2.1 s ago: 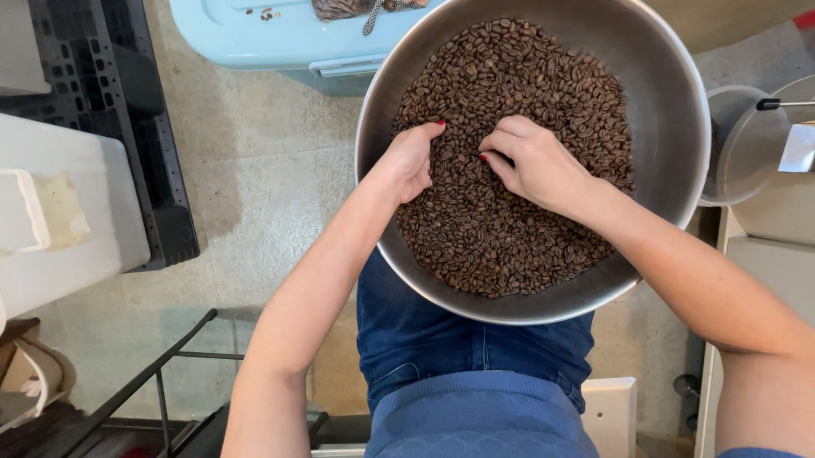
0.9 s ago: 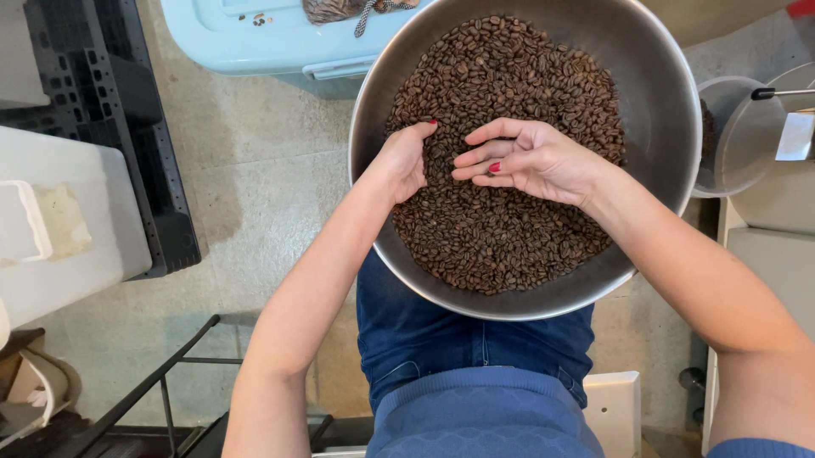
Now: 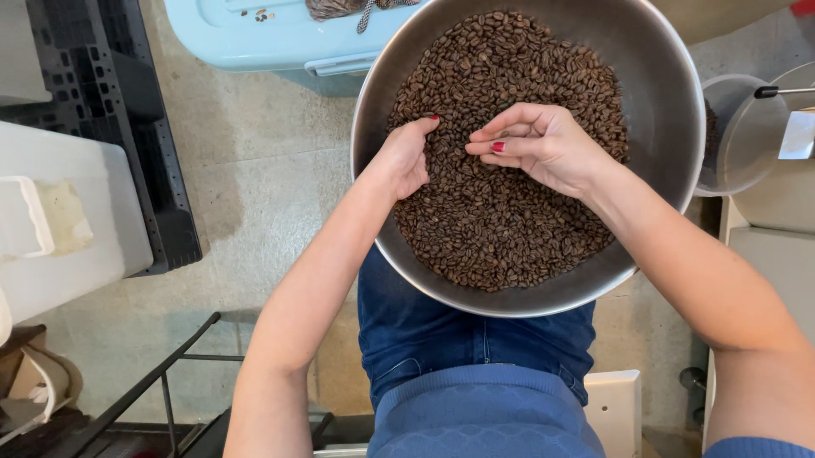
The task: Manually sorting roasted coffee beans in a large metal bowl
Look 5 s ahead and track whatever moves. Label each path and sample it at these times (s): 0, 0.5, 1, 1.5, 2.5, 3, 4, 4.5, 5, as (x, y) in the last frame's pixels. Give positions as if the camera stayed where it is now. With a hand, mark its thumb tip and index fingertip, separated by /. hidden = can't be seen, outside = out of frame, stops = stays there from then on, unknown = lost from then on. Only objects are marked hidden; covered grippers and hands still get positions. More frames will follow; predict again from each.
small handful of roasted coffee beans: (515, 158) (519, 156) hidden hidden (495, 167) hidden hidden hidden hidden
left hand: (449, 107)/(429, 120) (449, 107)/(431, 122) (448, 108)/(436, 124) (452, 106)/(440, 126) (450, 112)/(431, 127) (450, 115)/(432, 127) (458, 138)/(457, 151) (462, 132)/(464, 144) (426, 109)/(442, 101)
right hand: (493, 146)/(483, 130) (509, 142)/(495, 148) (461, 156)/(448, 144) (459, 158)/(446, 151) (485, 167)/(468, 170) (478, 180)/(467, 179) (498, 177)/(483, 165) (488, 170)/(478, 166) (529, 96)/(513, 99)

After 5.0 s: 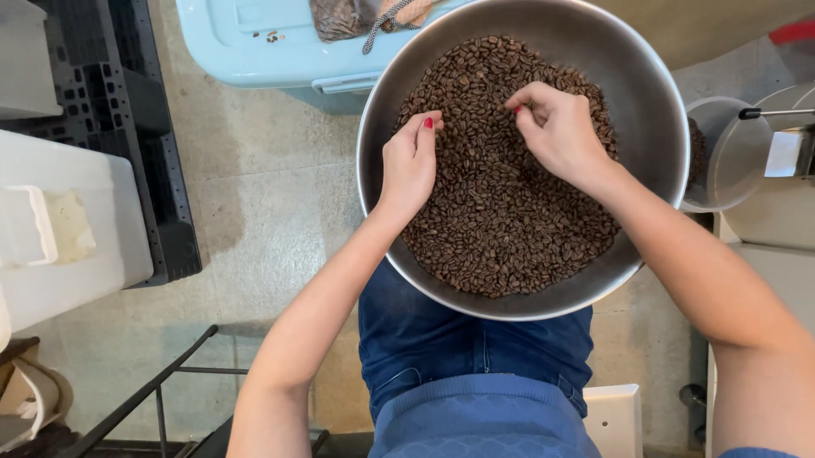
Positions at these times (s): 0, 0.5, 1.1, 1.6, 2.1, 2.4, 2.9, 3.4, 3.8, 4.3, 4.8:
right hand: (522, 110)/(507, 113) (514, 101)/(507, 108) (485, 151)/(479, 155) (480, 138)/(467, 129) (468, 137)/(463, 135) (494, 137)/(482, 142) (506, 167)/(494, 163) (507, 165)/(494, 160) (490, 157)/(474, 148) (486, 161)/(474, 153) (484, 155)/(473, 153)

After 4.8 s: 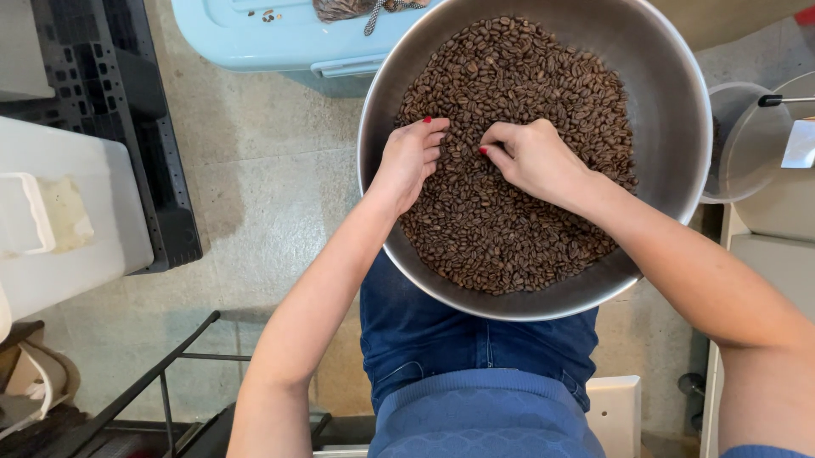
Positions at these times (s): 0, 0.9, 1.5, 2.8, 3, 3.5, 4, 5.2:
small handful of roasted coffee beans: hidden hidden hidden (526, 157) (524, 184) hidden hidden hidden
left hand: (433, 116)/(448, 118) (430, 122)/(445, 126) (429, 124)/(443, 132) (438, 125)/(452, 127) (442, 129)/(454, 132) (467, 168)/(463, 171) (473, 169)/(458, 172) (432, 145)/(433, 126)
right hand: (491, 148)/(480, 145) (475, 169)/(470, 172) (472, 168)/(459, 165) (516, 151)/(510, 154) (511, 175)/(510, 191) (504, 207)/(488, 205) (484, 219)/(469, 216) (552, 176)/(531, 185)

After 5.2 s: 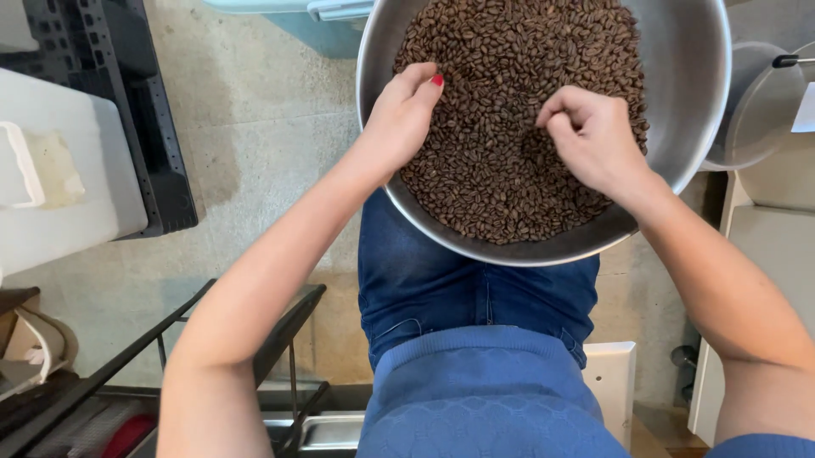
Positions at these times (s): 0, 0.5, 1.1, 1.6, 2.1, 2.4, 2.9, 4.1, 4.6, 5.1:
left hand: (436, 78)/(437, 64) (460, 89)/(466, 125) (462, 3)/(485, 42) (463, 5)/(483, 49) (464, 3)/(480, 46) outside/(479, 46) (465, 5)/(482, 53) (445, 33)/(479, 57) (461, 4)/(479, 49) (463, 37)/(491, 46)
right hand: (560, 118)/(538, 129) (620, 99)/(598, 101) (617, 104)/(593, 106) (552, 83)/(537, 77) (533, 80)/(522, 67) (532, 72)/(523, 70) (543, 98)/(520, 107) unknown

